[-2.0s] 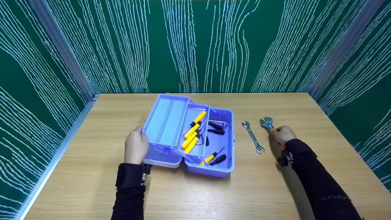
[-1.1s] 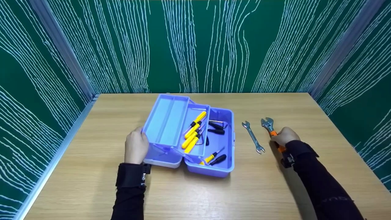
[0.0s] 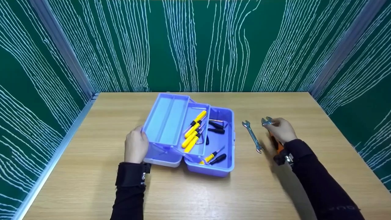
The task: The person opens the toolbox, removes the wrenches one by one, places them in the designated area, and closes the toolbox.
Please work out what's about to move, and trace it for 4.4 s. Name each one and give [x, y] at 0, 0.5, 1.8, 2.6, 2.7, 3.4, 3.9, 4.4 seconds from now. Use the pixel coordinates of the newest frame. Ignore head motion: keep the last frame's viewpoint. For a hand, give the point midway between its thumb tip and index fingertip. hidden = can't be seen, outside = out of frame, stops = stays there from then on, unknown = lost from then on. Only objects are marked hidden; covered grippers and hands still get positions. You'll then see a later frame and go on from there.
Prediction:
purple toolbox with white lid: [194, 137] [194, 137] [194, 137] [194, 137] [193, 137] [195, 136] [198, 134] [205, 133]
left hand: [152, 128] [152, 127] [141, 127] [150, 146] [147, 145] [153, 131] [162, 119] [186, 115]
right hand: [275, 121] [248, 127] [238, 134] stops

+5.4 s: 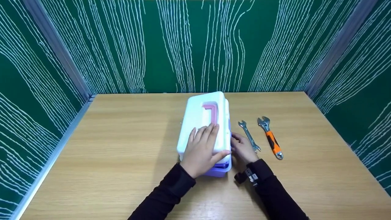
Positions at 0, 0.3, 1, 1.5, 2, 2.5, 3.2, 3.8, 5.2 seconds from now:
left hand: [231, 136] [236, 140] [239, 147] stops
right hand: [236, 132] [236, 133] [237, 133] [237, 136] [239, 139] [248, 132] [240, 128] [239, 131] [238, 133]

